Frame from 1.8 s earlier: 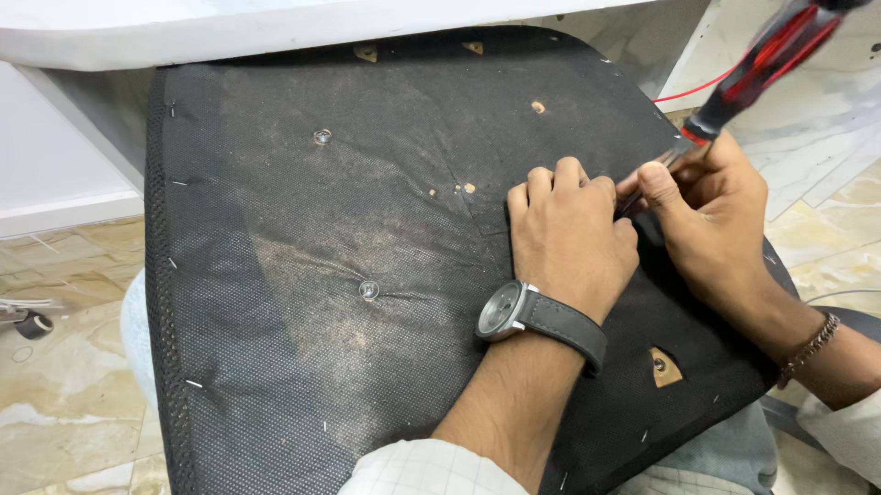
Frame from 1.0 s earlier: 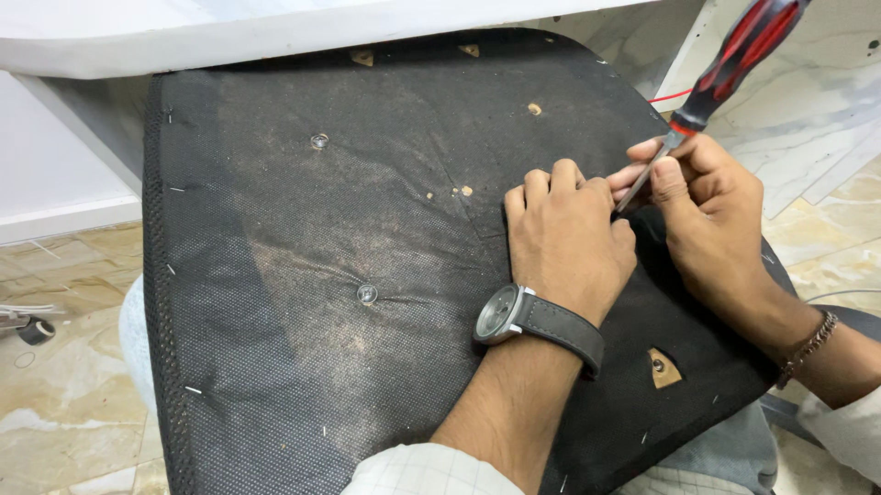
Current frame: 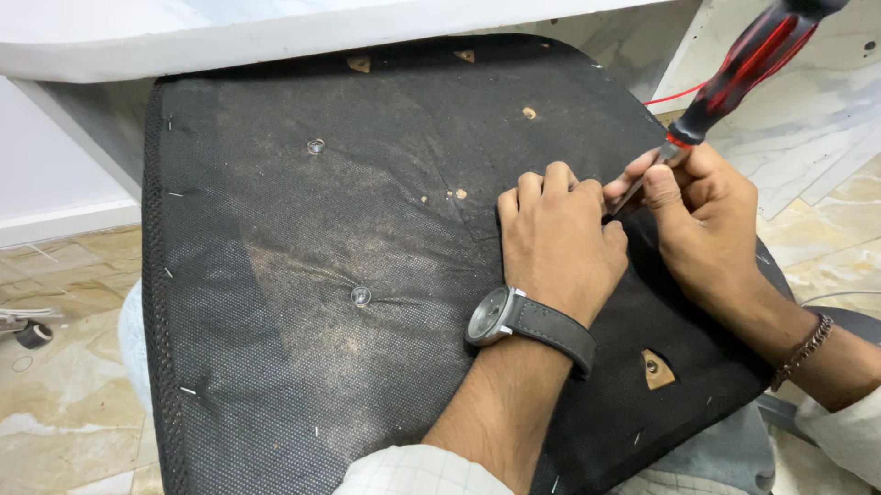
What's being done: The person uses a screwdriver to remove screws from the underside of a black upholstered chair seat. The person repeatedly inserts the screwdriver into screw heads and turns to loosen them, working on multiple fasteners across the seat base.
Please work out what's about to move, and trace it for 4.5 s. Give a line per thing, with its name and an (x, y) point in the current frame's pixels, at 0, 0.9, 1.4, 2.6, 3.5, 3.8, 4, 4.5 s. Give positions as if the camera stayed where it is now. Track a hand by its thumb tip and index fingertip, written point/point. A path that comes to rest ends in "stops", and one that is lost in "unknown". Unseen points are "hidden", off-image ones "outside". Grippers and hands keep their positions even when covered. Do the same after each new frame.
right hand: (652, 165)/(637, 165) (641, 167)/(653, 171) (636, 180)/(655, 164) (635, 176)/(648, 173) (651, 170)/(637, 173) (634, 178)/(645, 176) (650, 172)/(634, 170) (648, 171)/(642, 173)

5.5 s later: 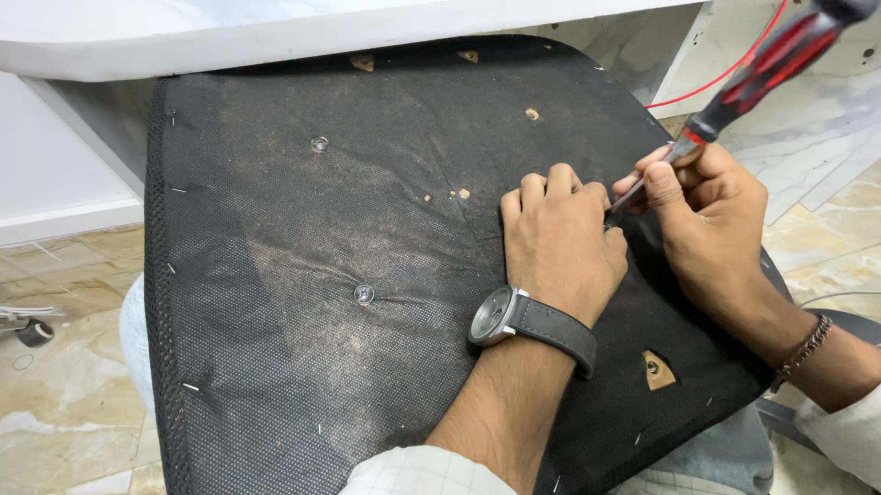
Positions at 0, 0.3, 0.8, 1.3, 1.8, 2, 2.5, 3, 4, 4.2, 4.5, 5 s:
left hand: (617, 236)/(600, 208) (612, 237)/(599, 213) (619, 236)/(602, 208) (608, 229)/(598, 209) (613, 230)/(601, 211) (617, 229)/(601, 206) (616, 211)/(602, 203) (617, 224)/(597, 197) (620, 220)/(608, 211) (620, 221)/(608, 210) (621, 226)/(611, 211) (617, 215)/(609, 203)

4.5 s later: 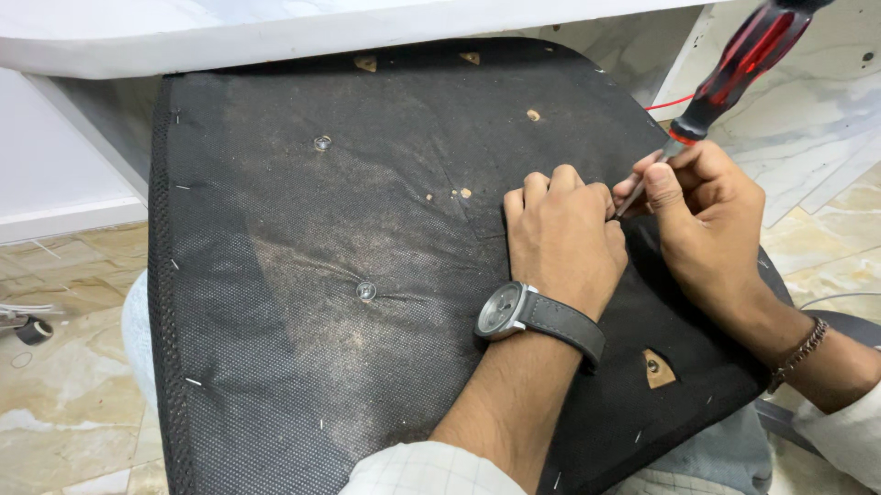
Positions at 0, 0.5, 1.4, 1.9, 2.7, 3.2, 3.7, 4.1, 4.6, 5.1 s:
red and black screwdriver: (703, 109) (712, 108) (731, 110) (719, 113) (725, 113) (714, 111) (699, 120) (673, 115) (685, 93) (696, 97)
silver screw: hidden hidden (599, 225) (573, 217) (531, 204) (541, 203) (542, 201) (552, 212) hidden hidden
left hand: (616, 228)/(607, 213) (612, 217)/(605, 205) (611, 234)/(592, 207) (594, 221)/(597, 205) (530, 204)/(533, 196) (541, 210)/(544, 200) (548, 206)/(546, 203) (571, 216)/(559, 201) (604, 212)/(590, 196) (611, 209)/(603, 200)
right hand: (655, 165)/(649, 169) (655, 163)/(648, 162) (669, 153)/(660, 161) (660, 159)/(652, 165) (661, 152)/(654, 162) (650, 161)/(650, 165) (631, 177)/(626, 177) (620, 180)/(630, 163) (636, 164)/(624, 165) (625, 169)/(641, 167)

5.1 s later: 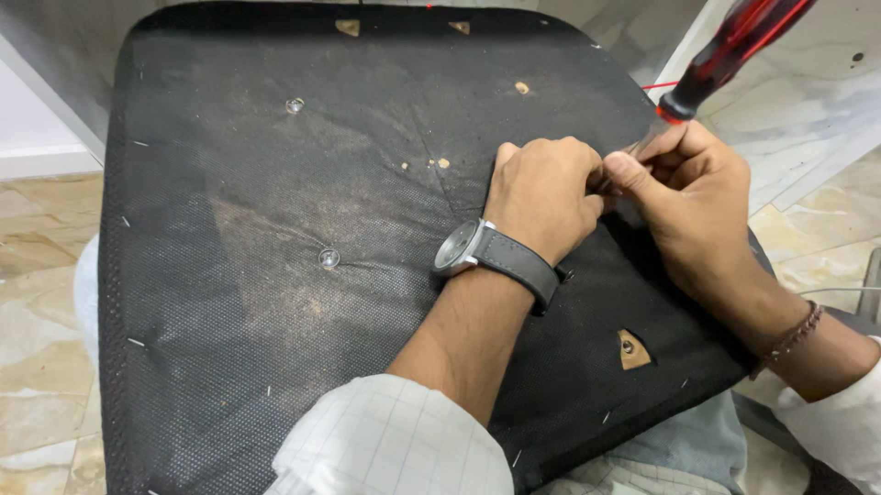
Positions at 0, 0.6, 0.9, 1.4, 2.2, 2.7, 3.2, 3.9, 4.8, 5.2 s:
red and black screwdriver: (692, 87) (691, 88) (688, 91) (680, 95) (688, 84) (694, 95) (701, 91) (670, 92) (696, 86) (692, 82)
left hand: (603, 202)/(595, 192) (606, 204)/(581, 199) (605, 202)/(584, 191) (599, 202)/(584, 194) (605, 195)/(573, 130) (602, 202)/(590, 144) (598, 205)/(590, 165) (593, 207)/(598, 174) (606, 208)/(591, 173) (603, 214)/(585, 191)
right hand: (618, 160)/(634, 159) (626, 160)/(633, 149) (627, 158)/(629, 172) (619, 168)/(620, 170) (633, 151)/(628, 156) (626, 156)/(629, 152) (627, 147)/(643, 134) (622, 160)/(628, 155) (636, 155)/(639, 157) (625, 155)/(620, 159)

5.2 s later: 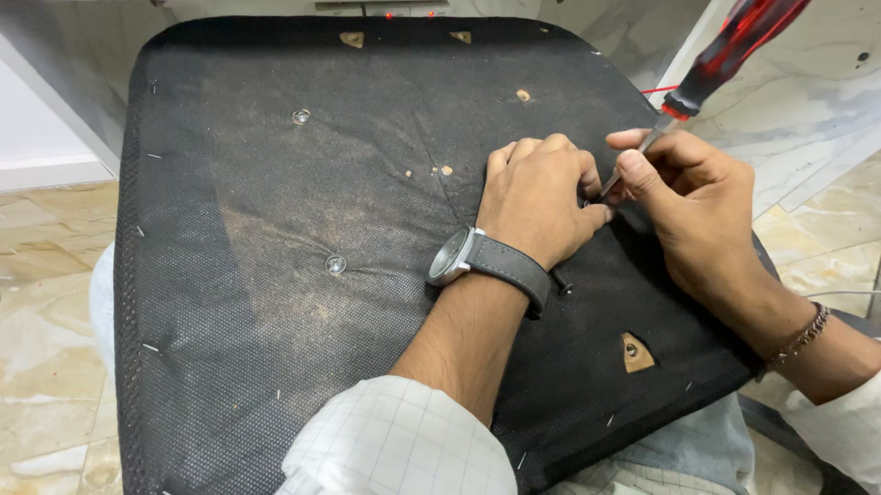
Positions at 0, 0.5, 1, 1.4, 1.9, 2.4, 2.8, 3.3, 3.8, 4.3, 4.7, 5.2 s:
red and black screwdriver: (694, 88) (681, 81) (684, 82) (682, 73) (676, 80) (688, 82) (694, 79) (681, 87) (687, 85) (675, 79) (693, 76) (699, 86)
left hand: (606, 219)/(588, 196) (604, 214)/(593, 182) (606, 206)/(591, 173) (601, 199)/(588, 174) (608, 209)/(590, 171) (606, 209)/(593, 174) (608, 208)/(591, 178) (608, 210)/(591, 177) (612, 205)/(594, 177) (613, 209)/(594, 182) stops
right hand: (628, 160)/(623, 164) (625, 163)/(626, 161) (621, 163)/(629, 164) (622, 161)/(613, 150) (624, 167)/(613, 161) (635, 163)/(619, 172) (638, 154)/(644, 156) (623, 168)/(636, 163) (617, 169)/(640, 159) (626, 174)/(634, 162) (631, 163)/(626, 171) (630, 164)/(637, 172)

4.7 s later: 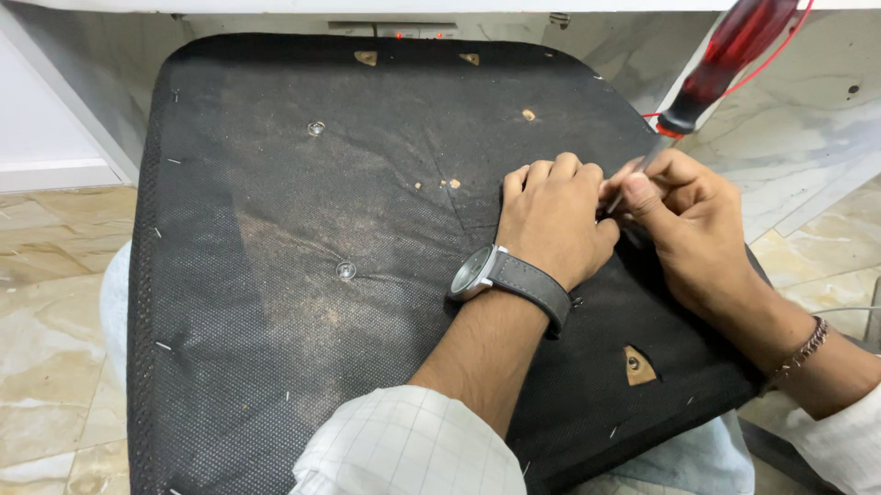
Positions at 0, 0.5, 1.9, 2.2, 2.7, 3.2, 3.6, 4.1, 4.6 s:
red and black screwdriver: (690, 102) (695, 110) (693, 100) (678, 93) (736, 110) (708, 107) stops
left hand: (606, 225)/(593, 197) (607, 226)/(594, 198) (607, 219)/(596, 191) (609, 229)/(600, 198) (613, 229)/(594, 212) (629, 244)/(592, 207) (616, 232)/(591, 211) (612, 238)/(581, 230) (606, 230)/(592, 207)
right hand: (631, 182)/(626, 189) (630, 182)/(637, 190) (632, 181)/(626, 183) (628, 182)/(632, 176) (667, 159)/(664, 160) (645, 169)/(645, 166) (641, 171)/(641, 165) (639, 169)/(636, 173) (635, 173)/(635, 182)

